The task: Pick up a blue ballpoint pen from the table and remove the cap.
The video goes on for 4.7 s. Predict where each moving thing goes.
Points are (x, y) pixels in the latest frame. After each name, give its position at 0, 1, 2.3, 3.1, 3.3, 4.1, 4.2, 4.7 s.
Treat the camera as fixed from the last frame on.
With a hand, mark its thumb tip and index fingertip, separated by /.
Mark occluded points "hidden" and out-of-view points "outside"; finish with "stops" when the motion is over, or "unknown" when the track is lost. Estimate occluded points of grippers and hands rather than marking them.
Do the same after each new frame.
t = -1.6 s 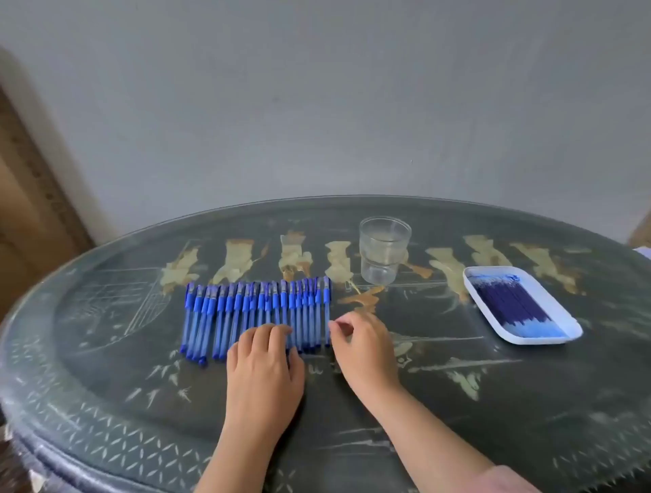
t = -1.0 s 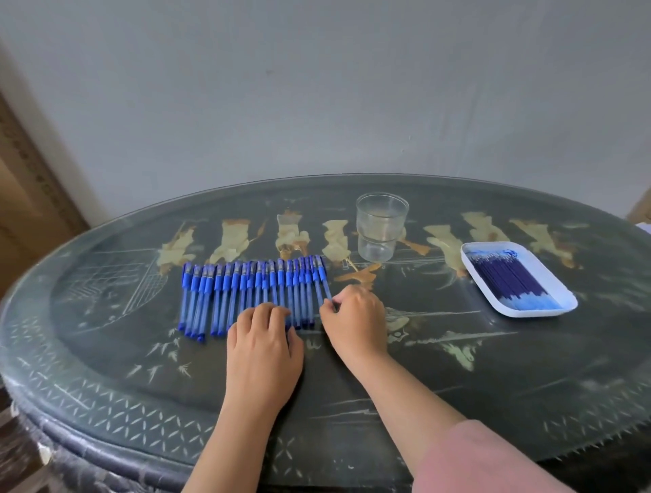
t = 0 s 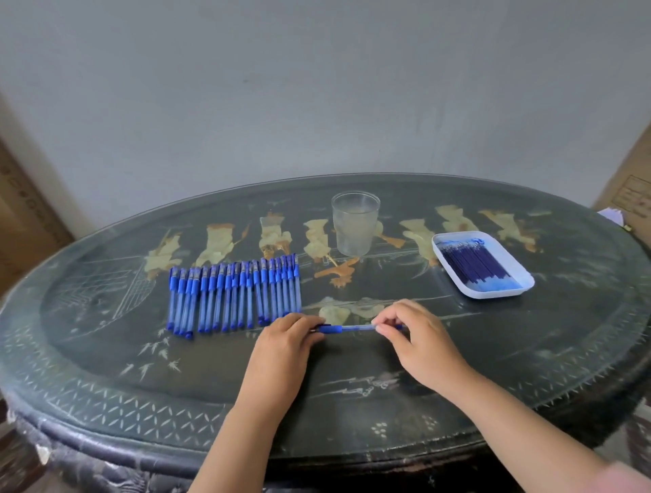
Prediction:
blue ballpoint pen barrel: (355, 328) (364, 333) (373, 325) (371, 328) (370, 329) (364, 332) stops
left hand: (319, 335)/(322, 323) (328, 340)/(328, 327) (307, 329)/(307, 324) (318, 343)/(308, 320) (331, 348)/(326, 321) (334, 335)/(330, 328) (341, 342)/(328, 309) (326, 344)/(325, 333)
right hand: (379, 329)/(375, 330) (344, 340)/(346, 339) (364, 322)/(361, 328) (359, 331)/(355, 332) (357, 330)/(352, 332) (350, 336)/(346, 333) stops

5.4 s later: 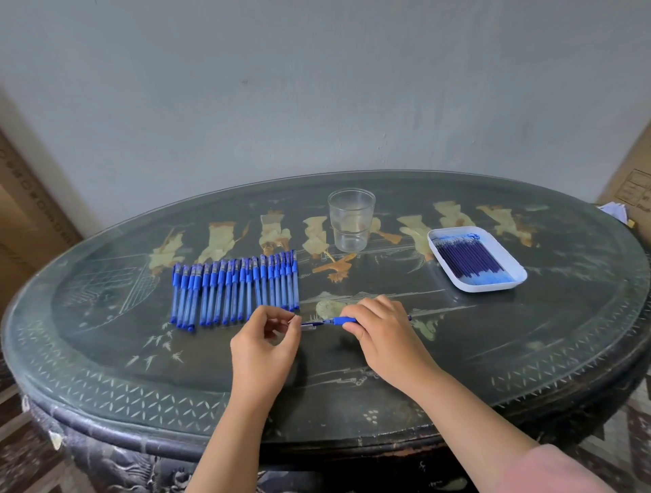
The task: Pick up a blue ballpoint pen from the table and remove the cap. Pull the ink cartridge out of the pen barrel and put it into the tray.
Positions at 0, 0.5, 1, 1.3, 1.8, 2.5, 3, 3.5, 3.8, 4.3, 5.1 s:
blue ballpoint pen barrel: (362, 320) (363, 319) (362, 319) (369, 309) (342, 318) (350, 318) (325, 298) (265, 272) (272, 274) (273, 272) (280, 282)
small metal pen tip cone: (293, 322) (302, 339) stops
light blue ink cartridge: hidden hidden hidden hidden (339, 274) (379, 226) (429, 209) (417, 263) (417, 263) (416, 262) (417, 273)
left hand: (296, 322)/(292, 326) (297, 347)/(306, 339) (302, 341)/(297, 327) (326, 337)/(316, 314) (352, 335)/(342, 324) (357, 338)/(351, 325) (336, 316)/(327, 303) (274, 283)/(264, 274) (282, 287)/(272, 276) (283, 285)/(272, 277) (291, 295)/(280, 282)
right hand: (350, 322)/(344, 322) (351, 323)/(346, 323) (350, 322)/(344, 321) (353, 303)/(350, 295) (339, 283)/(336, 279) (388, 201)/(383, 193) (441, 181)/(426, 168) (431, 267)/(418, 261) (424, 268)/(420, 264) (423, 262)/(424, 261) (469, 265)/(470, 265)

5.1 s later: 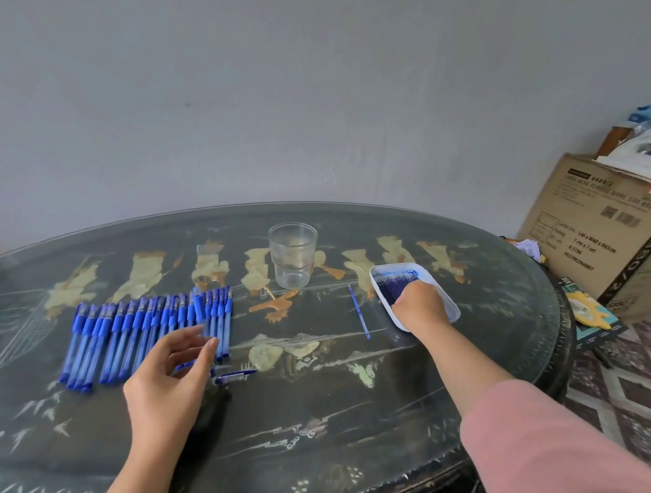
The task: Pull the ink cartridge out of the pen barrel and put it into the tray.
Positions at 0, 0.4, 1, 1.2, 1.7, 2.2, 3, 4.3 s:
blue ballpoint pen barrel: (204, 330) (208, 333) (203, 347) (203, 349) (202, 350) (203, 349) (188, 355) (200, 362)
small metal pen tip cone: (227, 394) (227, 394) (227, 394) (227, 394) (227, 394) (227, 394) (220, 396) (205, 320)
dark blue ink cartridge: hidden (391, 281) (245, 262) (244, 259) (231, 251) (203, 276) hidden hidden
left hand: (216, 345)/(204, 330) (220, 348)/(208, 334) (210, 363)/(203, 350) (208, 362)/(203, 349) (209, 364)/(204, 350) (208, 362)/(202, 348) (194, 372)/(185, 360) (206, 377)/(201, 362)
right hand: (409, 303)/(410, 302) (404, 293)/(405, 308) (228, 282)/(228, 284) (228, 277)/(229, 277) (216, 278)/(220, 275) (202, 311)/(203, 303) (218, 392)/(219, 389) (195, 330)/(200, 297)

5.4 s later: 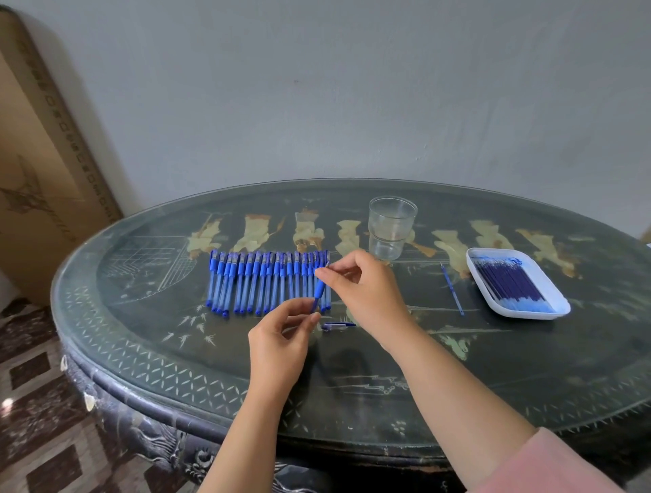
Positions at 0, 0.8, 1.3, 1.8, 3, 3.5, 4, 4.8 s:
blue ballpoint pen barrel: (315, 304) (314, 302) (313, 303) (308, 298) (315, 297) (311, 298) (311, 299) (329, 283)
clear pen cap with blue clip: (338, 326) (338, 326) (338, 326) (338, 326) (324, 258) (317, 260) (316, 261) (338, 253)
small metal pen tip cone: (325, 269) (323, 268) (323, 269) (311, 262) hidden hidden hidden hidden
right hand: (320, 268)/(327, 268) (329, 267)/(320, 251) (326, 269)/(319, 267) (331, 325)/(327, 309) (312, 266)/(320, 256) (307, 267)/(316, 264) (308, 269)/(317, 265) (327, 281)/(329, 278)

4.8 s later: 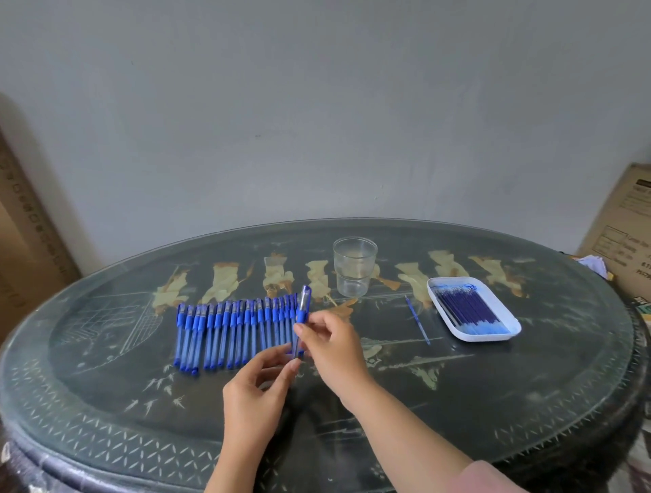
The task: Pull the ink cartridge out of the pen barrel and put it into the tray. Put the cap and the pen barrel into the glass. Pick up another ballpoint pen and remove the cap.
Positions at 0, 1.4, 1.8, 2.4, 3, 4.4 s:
blue ballpoint pen barrel: (299, 327) (353, 263) stops
clear pen cap with blue clip: (305, 298) (347, 235) stops
blue ballpoint pen barrel: (298, 324) (298, 324) (298, 324) (298, 321) (318, 320) (365, 385)
clear pen cap with blue clip: (296, 300) (296, 300) (296, 300) (294, 300) (306, 299) (309, 386)
left hand: (296, 367)/(292, 354) (273, 352)/(271, 341) (271, 353)/(269, 342) (270, 352)/(267, 342) (271, 353)/(268, 342) (312, 372)/(314, 388)
right hand: (297, 326)/(299, 322) (375, 254)/(384, 246) (309, 326)/(307, 338) (300, 332)/(307, 340) (318, 323)/(326, 329) (354, 386)/(352, 389)

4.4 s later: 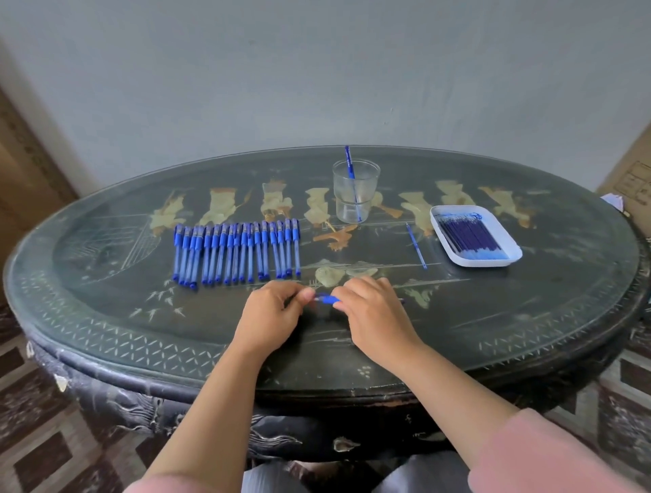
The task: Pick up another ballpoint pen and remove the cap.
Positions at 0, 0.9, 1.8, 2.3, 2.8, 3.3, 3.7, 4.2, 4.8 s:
blue ballpoint pen barrel: (356, 300) (369, 291) (360, 293) (361, 292) (362, 292) (369, 290) (369, 289) (368, 285) (320, 292)
left hand: (305, 288)/(307, 303) (314, 303)/(306, 277) (325, 295)/(318, 297) (330, 298)/(313, 269) (304, 284)/(307, 303) (303, 312)/(311, 308) (312, 312)/(312, 306) (315, 306)/(307, 294) (325, 308)/(320, 302)
right hand: (347, 303)/(344, 305) (356, 301)/(347, 295) (343, 303)/(335, 294) (347, 303)/(336, 292) (347, 301)/(337, 293) (355, 297)/(346, 292) (355, 295)/(347, 292) (354, 281)/(348, 278) (316, 256)/(316, 252)

